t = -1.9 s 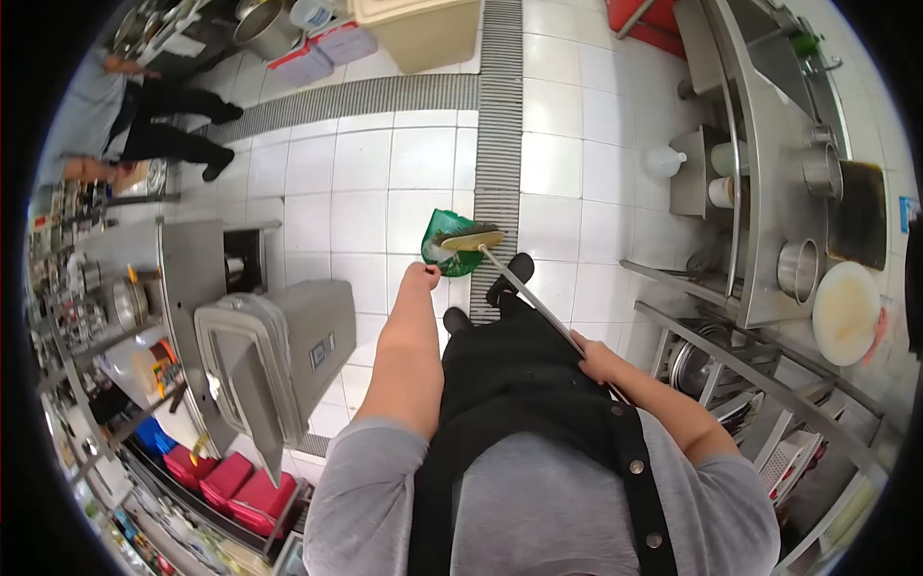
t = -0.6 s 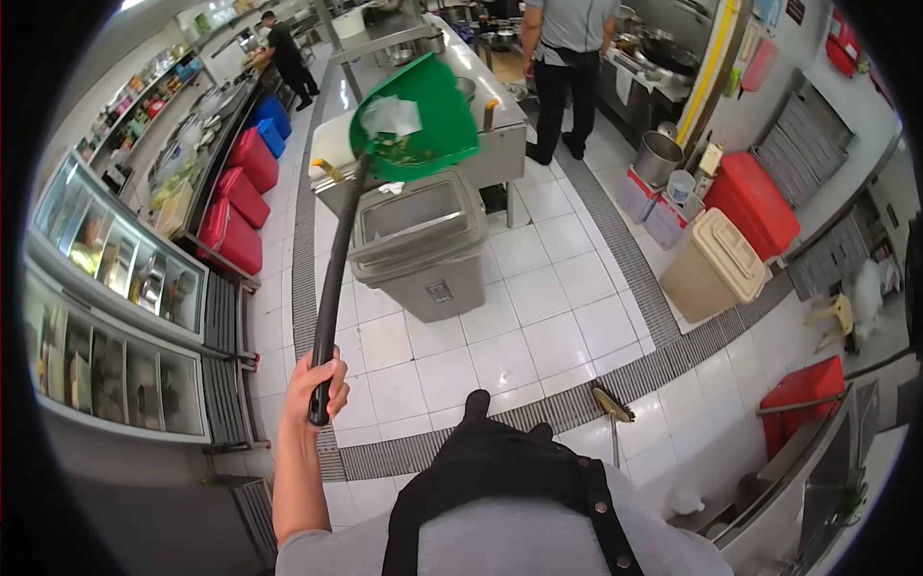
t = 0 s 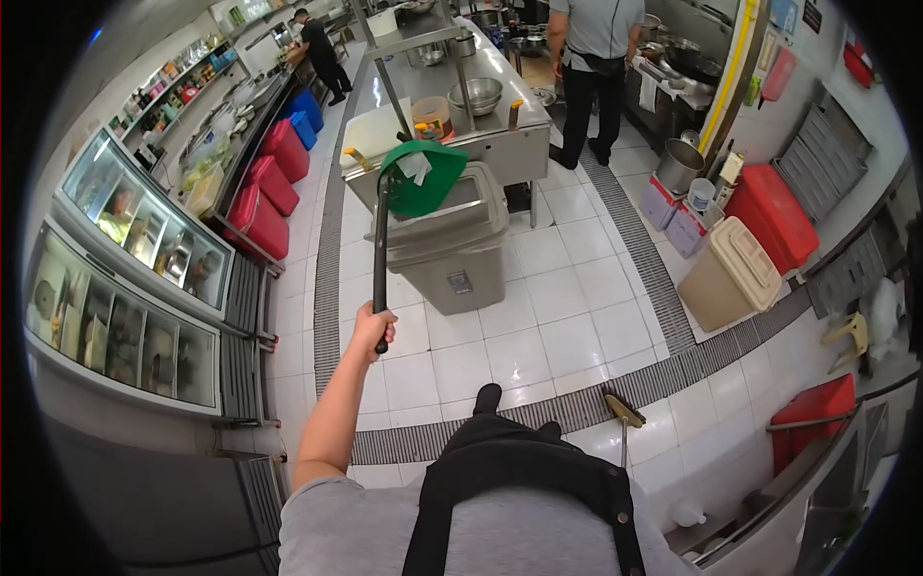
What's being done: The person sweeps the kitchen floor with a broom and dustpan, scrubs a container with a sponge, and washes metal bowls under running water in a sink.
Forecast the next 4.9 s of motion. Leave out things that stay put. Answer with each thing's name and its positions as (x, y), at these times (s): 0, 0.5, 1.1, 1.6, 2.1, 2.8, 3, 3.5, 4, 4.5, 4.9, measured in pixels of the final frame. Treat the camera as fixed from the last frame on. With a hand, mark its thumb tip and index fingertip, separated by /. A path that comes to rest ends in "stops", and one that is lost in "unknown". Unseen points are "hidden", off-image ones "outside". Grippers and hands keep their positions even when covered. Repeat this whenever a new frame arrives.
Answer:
green long-handled dustpan: (420, 177) (428, 176) (419, 162) (441, 131) (447, 154) (442, 148) (436, 144) (463, 164) (427, 141) (446, 149) (436, 166)
yellow broom with metal handle: (623, 410) (624, 409) (609, 250) (473, 148) (467, 129) (456, 114) (484, 114) (462, 126) (494, 155) (479, 127) (475, 153)
left hand: (393, 318)/(384, 312) (401, 325)/(395, 321) (396, 274)/(385, 277) (429, 183)/(421, 189) (449, 193)/(440, 196) (434, 202)/(426, 209) (433, 203)/(423, 208) (444, 205)/(435, 212) (415, 220)/(404, 229) (463, 240)/(457, 246) (456, 256)/(451, 264)
right hand: (622, 496)/(632, 486) (628, 495)/(637, 482) (658, 451)/(668, 420) (610, 375)/(615, 342) (598, 368)/(599, 332) (618, 359)/(621, 323) (625, 338)/(627, 303) (629, 361)/(624, 325) (662, 381)/(667, 345) (603, 363)/(610, 336) (596, 380)/(604, 355)

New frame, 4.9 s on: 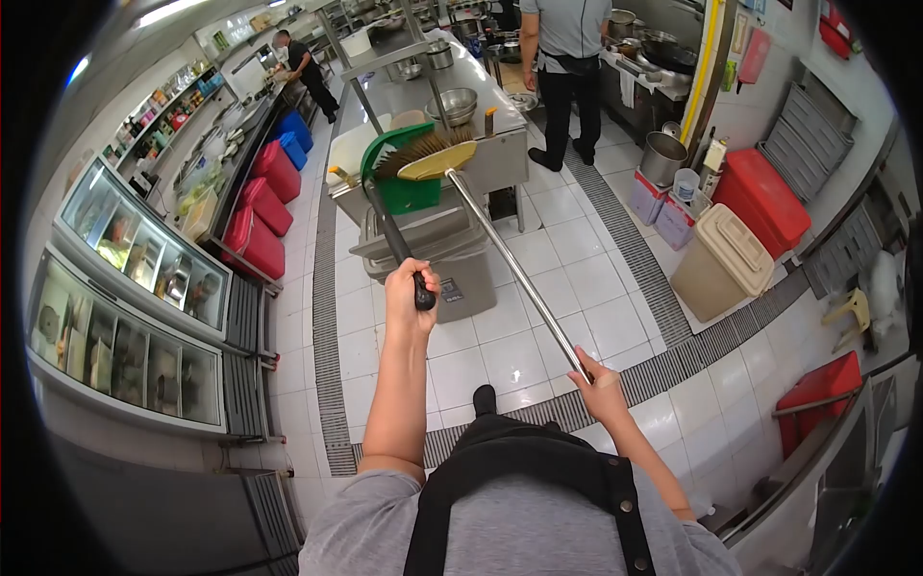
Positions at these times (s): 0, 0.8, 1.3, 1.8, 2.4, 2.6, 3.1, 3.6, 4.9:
green long-handled dustpan: (398, 179) (392, 176) (381, 158) (398, 176) (396, 157) (396, 166) (408, 153) (571, 212) (456, 501)
yellow broom with metal handle: (440, 163) (447, 159) (426, 166) (464, 142) (437, 174) (450, 188) (556, 207) (641, 388) (324, 529)
left hand: (423, 261)/(418, 269) (433, 257)/(429, 265) (436, 253)/(431, 261) (427, 262)/(424, 269) (421, 253)/(416, 261) (410, 261)/(405, 269) (388, 278)/(389, 276) (525, 256)/(522, 259) (402, 537)/(401, 535)
right hand: (574, 374)/(581, 349) (617, 348)/(620, 323) (625, 344)/(622, 310) (626, 349)/(630, 317) (626, 365)/(627, 332) (634, 376)/(635, 348) (627, 426)/(638, 403) (579, 518)/(595, 504) (286, 443)/(290, 453)

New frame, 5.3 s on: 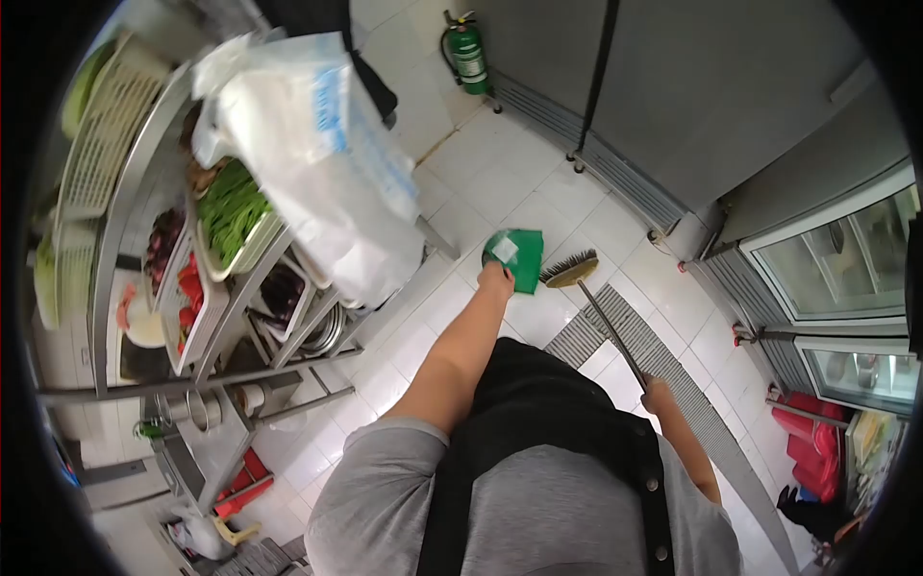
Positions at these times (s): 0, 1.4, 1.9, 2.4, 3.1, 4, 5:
green long-handled dustpan: (515, 258) (444, 198) (444, 198) (444, 198) hidden hidden hidden
yellow broom with metal handle: (573, 274) (430, 119) (414, 131) (417, 168) hidden hidden hidden
left hand: (491, 259)/(495, 260) (424, 166)/(423, 172) (539, 362)/(538, 367) (688, 278)/(690, 276) (515, 445)/(511, 454) (510, 522)/(514, 522) (342, 563)/(343, 562)
right hand: (646, 395)/(645, 375) (499, 98)/(501, 99) (383, 87)/(378, 90) (435, 140)/(429, 145) (434, 283)/(430, 282) (329, 490)/(331, 490) (266, 492)/(268, 490)

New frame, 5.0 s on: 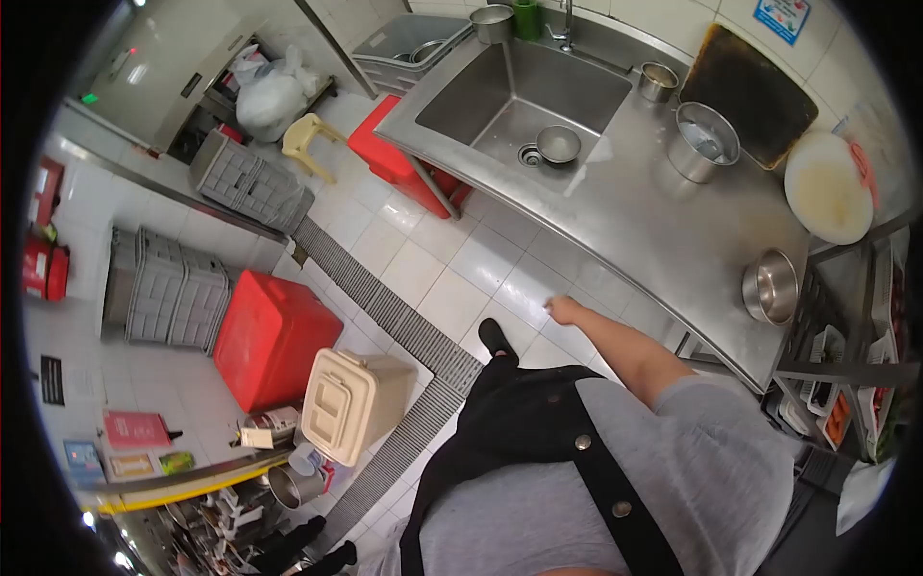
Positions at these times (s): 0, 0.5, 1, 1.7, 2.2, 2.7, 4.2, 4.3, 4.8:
steel pot of soapy water: (702, 143) (702, 143) (714, 169) (396, 86) (239, 250) (221, 308) (217, 340) (214, 339) (257, 288)
grey scrub brush with white bristles: (702, 140) (702, 140) (702, 140) (399, 85) (241, 249) (238, 310) (219, 287) (218, 289) (233, 275)
left hand: (455, 454)/(449, 447) (350, 275)/(347, 273) (356, 273)/(354, 277) (351, 145)/(349, 146) (240, 268)/(248, 288) (226, 315)/(242, 339) (224, 341)/(242, 359) (221, 343)/(241, 352) (278, 263)/(291, 280)
right hand: (548, 312)/(545, 308) (591, 120)/(608, 116) (722, 194)/(721, 199) (422, 82)/(422, 78) (263, 229)/(263, 230) (245, 316)/(241, 307) (219, 286)/(221, 287) (218, 288)/(220, 289) (229, 281)/(232, 284)

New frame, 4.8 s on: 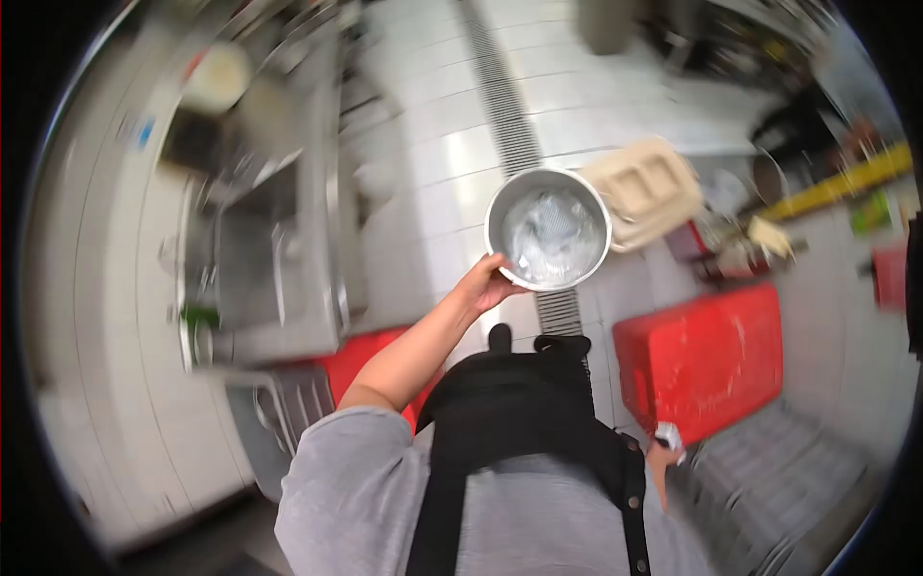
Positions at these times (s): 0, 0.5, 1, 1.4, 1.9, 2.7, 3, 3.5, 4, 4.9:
steel pot of soapy water: (547, 230) (244, 317) (265, 324) (280, 316) (285, 320) hidden hidden hidden hidden hidden
grey scrub brush with white bristles: (668, 438) (695, 381) (701, 368) (680, 415) (665, 460) (766, 342) (747, 316) (785, 312) (784, 318) (757, 348)
left hand: (508, 262)/(522, 249) (274, 339)/(281, 325) (286, 350)/(297, 338) (293, 345)/(303, 337) (361, 321)/(380, 341) (705, 325)/(698, 311) stops
right hand: (682, 440)/(680, 432) (700, 367)/(700, 364) (711, 363)/(706, 358) (691, 416)/(686, 410) (675, 464)/(679, 453) (753, 344)/(769, 340) (737, 320)/(754, 311) (777, 314)/(788, 312) (775, 320)/(787, 322) (747, 352)/(765, 346)

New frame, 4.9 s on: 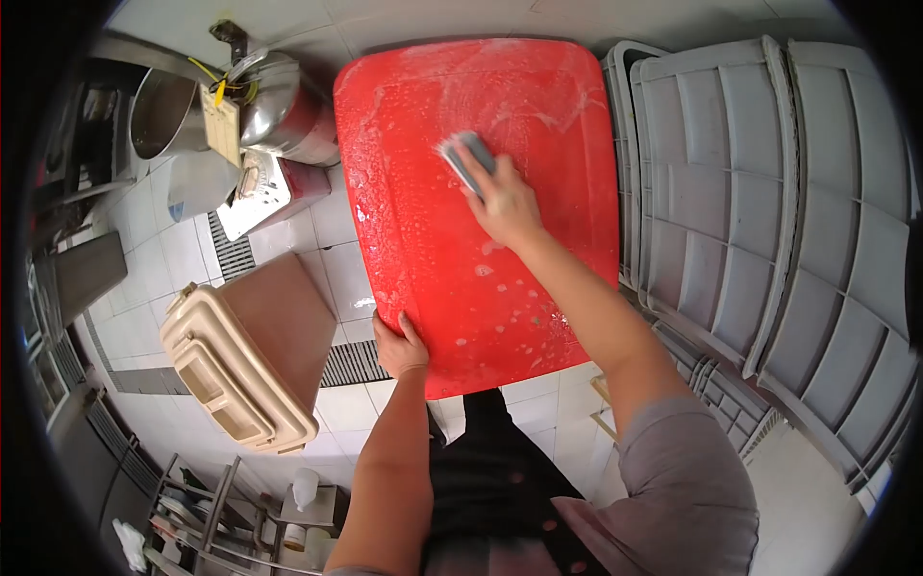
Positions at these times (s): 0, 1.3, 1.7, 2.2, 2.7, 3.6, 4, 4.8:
grey scrub brush with white bristles: (469, 160) (381, 57) (408, 49) (554, 81) (599, 181) (609, 329) (477, 339) (614, 329)
left hand: (402, 312)/(376, 309) (402, 313)/(375, 311) (401, 316)/(375, 313) (403, 315)/(376, 313) (404, 315)/(380, 312) (407, 315)/(382, 316) (413, 317)/(385, 319) (414, 321)/(387, 325)
right hand: (473, 190)/(468, 144) (380, 78)/(375, 50) (403, 64)/(401, 38) (532, 99)/(559, 68) (585, 201)/(607, 167) (599, 335)/(628, 315) (476, 360)/(482, 331) (601, 335)/(632, 319)

